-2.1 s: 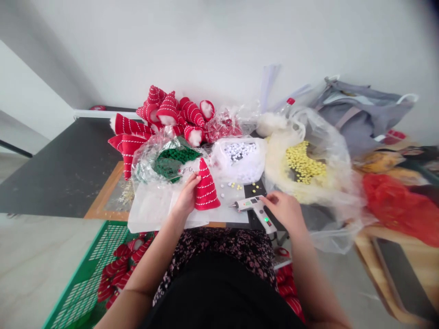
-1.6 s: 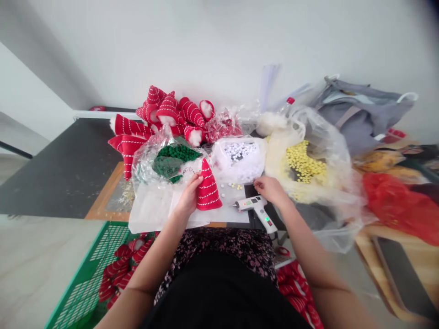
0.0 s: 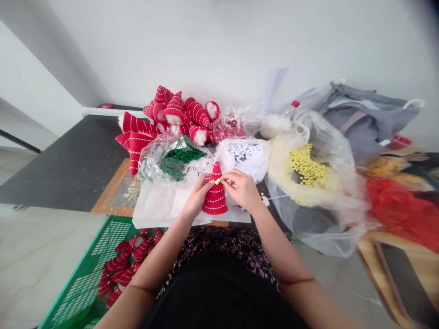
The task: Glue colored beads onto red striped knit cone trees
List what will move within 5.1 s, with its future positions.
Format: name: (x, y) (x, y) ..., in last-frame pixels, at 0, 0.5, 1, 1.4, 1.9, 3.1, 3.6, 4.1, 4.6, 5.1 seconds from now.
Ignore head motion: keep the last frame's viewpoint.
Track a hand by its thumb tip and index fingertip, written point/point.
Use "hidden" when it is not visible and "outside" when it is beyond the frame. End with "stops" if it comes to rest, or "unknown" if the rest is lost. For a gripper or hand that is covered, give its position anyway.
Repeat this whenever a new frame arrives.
red striped knit cone tree: (215, 194) (215, 192) (215, 192) (215, 191) (215, 191) (212, 187) (214, 189) (212, 189) (205, 189) (207, 189)
small yellow bead: (217, 182) (218, 180) (219, 180) (220, 180) (218, 179) (211, 174) (217, 177) (213, 176) (205, 176) (208, 177)
small yellow bead: hidden hidden hidden hidden hidden hidden (222, 195) (210, 195) (200, 196) (203, 196)
left hand: (216, 180)/(213, 179) (216, 180)/(212, 177) (217, 180)/(212, 176) (216, 179)/(212, 176) (216, 179)/(211, 177) (209, 175)/(209, 174) (214, 177)/(210, 177) (210, 177)/(206, 177) (203, 178)/(201, 178) (206, 178)/(203, 178)
right hand: (223, 180)/(218, 183) (220, 182)/(220, 184) (221, 182)/(217, 182) (224, 182)/(221, 180) (224, 184)/(217, 182) (263, 192)/(264, 193) (223, 193)/(222, 197) (234, 183)/(229, 184) (226, 190)/(222, 190) (217, 191)/(215, 191)

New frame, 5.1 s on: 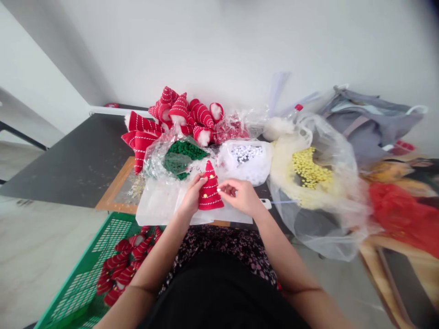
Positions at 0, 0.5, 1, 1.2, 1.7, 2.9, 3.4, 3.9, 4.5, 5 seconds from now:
red striped knit cone tree: (210, 189) (202, 192) (199, 192) (200, 192) (198, 192) (200, 193) (200, 194) (198, 192) (202, 193) (199, 191)
small yellow bead: (211, 177) (202, 179) (200, 179) (200, 179) (198, 179) (200, 179) (201, 180) (198, 179) stops
small yellow bead: (205, 196) (196, 199) (194, 199) (194, 199) (192, 198) (194, 200) (194, 201) (192, 199) (199, 199) (193, 197)
small white bead: (219, 190) (206, 195) (204, 195) (204, 195) (201, 194) (204, 196) (204, 197) (203, 195) stops
small green bead: hidden hidden hidden (202, 165) (203, 181) (207, 186) (208, 187) (206, 184) stops
left hand: (209, 178)/(206, 178) (201, 180)/(197, 181) (198, 180)/(195, 181) (198, 180)/(196, 181) (196, 179)/(194, 179) (198, 181)/(196, 181) (199, 181)/(196, 181) (196, 180)/(193, 181) (201, 180)/(198, 180) (197, 178)/(195, 179)
right hand: (220, 191)/(217, 191) (211, 159)/(206, 161) (201, 160)/(198, 162) (204, 167)/(201, 167) (205, 184)/(204, 185) (209, 174)/(211, 172) (206, 170)/(205, 173) (217, 177)/(213, 181) (204, 188)/(198, 194) (207, 198)/(204, 202)

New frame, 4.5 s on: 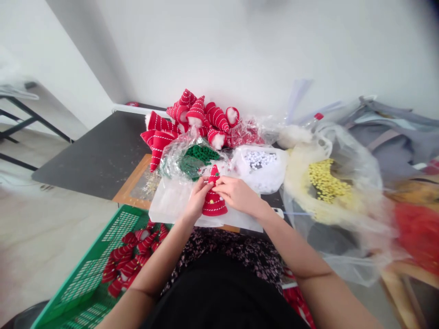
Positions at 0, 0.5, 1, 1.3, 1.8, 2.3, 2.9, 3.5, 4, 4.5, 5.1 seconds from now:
red striped knit cone tree: (214, 196) (211, 193) (196, 212) (125, 270) hidden hidden hidden hidden hidden hidden hidden
red striped knit cone tree: (158, 147) (158, 147) (158, 147) (158, 147) (157, 144) (152, 162) (230, 204) (227, 205) (224, 193) (223, 179) (224, 183)
small yellow bead: (211, 179) (211, 178) (197, 197) hidden hidden hidden hidden hidden hidden hidden hidden
small yellow bead: (211, 201) (205, 198) (185, 218) hidden hidden hidden hidden hidden hidden hidden hidden
small white bead: (215, 195) (216, 193) (196, 217) hidden hidden hidden hidden hidden hidden hidden hidden
small green bead: (219, 185) (219, 184) (204, 206) hidden hidden hidden hidden hidden hidden hidden hidden
left hand: (214, 182)/(210, 182) (211, 180)/(207, 180) (195, 198)/(195, 193) (132, 245)/(132, 240) (163, 160)/(155, 156) (117, 155)/(110, 151) (211, 178)/(207, 174) (217, 172)/(211, 169) (218, 168)/(223, 171) (223, 161)/(229, 165) (228, 163)/(230, 162)
right hand: (217, 190)/(211, 195) (220, 201)/(217, 205) (248, 190)/(244, 191) (276, 202)/(273, 203) (271, 226)/(279, 227) (245, 206)/(247, 193) (234, 198)/(225, 183) (235, 196)/(235, 203) (225, 211)/(228, 192) (273, 225)/(277, 224) (257, 225)/(254, 225)

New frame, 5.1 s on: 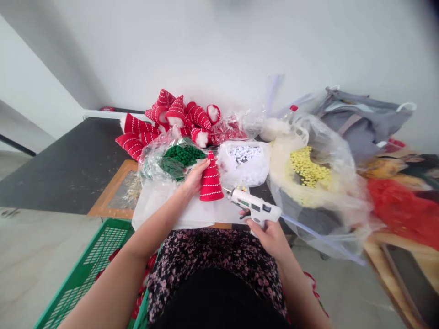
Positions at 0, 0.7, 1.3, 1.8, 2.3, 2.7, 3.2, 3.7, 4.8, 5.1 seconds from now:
white hot glue gun: (257, 207) (245, 205) (252, 201) (244, 200) (253, 197) (249, 196) (253, 199) (236, 206) (238, 197) (241, 198)
right hand: (248, 218)/(245, 219) (240, 213)/(241, 222) (247, 209)/(244, 209) (239, 208)/(240, 212) (248, 204)/(243, 211) (245, 202)/(241, 216) (247, 206)/(245, 206) (233, 214)/(234, 205) (234, 205)/(238, 193) (236, 206)/(240, 198)

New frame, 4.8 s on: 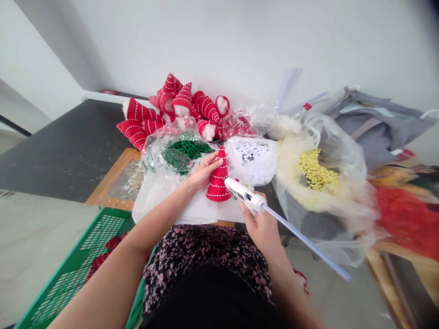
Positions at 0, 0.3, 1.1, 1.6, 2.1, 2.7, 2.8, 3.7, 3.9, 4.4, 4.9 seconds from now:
white hot glue gun: hidden hidden (267, 192) hidden hidden hidden hidden (277, 202) (280, 199) (276, 191) (276, 191)
left hand: (224, 161)/(224, 156) (223, 160)/(223, 155) (221, 159)/(226, 154) (221, 165)/(227, 155) (221, 164)/(226, 156) (224, 167)/(230, 159) (224, 168)/(231, 159) (216, 159)/(220, 150) stops
right hand: (240, 204)/(244, 192) (242, 205)/(245, 197) (249, 200)/(247, 205) (246, 194)/(244, 195) (245, 195)/(247, 191) (247, 189)/(246, 188) (247, 189)/(246, 189) (266, 210)/(277, 223) (267, 196)/(265, 199) (253, 189)/(248, 188) (232, 178)/(231, 178)

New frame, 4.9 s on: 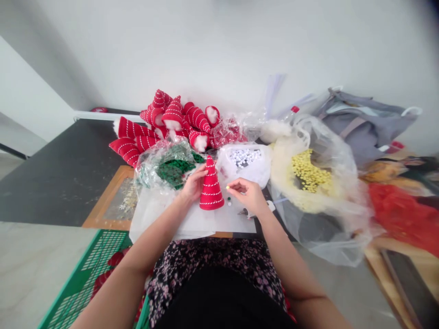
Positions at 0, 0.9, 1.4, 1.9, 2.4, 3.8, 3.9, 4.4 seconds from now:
small yellow bead: (228, 188) (217, 175) (216, 175) (216, 175) (217, 175) (213, 174) stops
small yellow bead: hidden hidden hidden (232, 190) hidden (205, 192) stops
small white bead: (229, 204) (229, 204) (229, 204) (229, 204) (229, 204) (229, 204) (228, 201) (222, 185)
right hand: (227, 189)/(226, 188) (218, 176)/(215, 178) (250, 191)/(249, 194) (233, 191)/(231, 193) (214, 188)/(208, 190) (232, 193)/(228, 195) (231, 201)/(230, 203) (225, 186)/(222, 187)

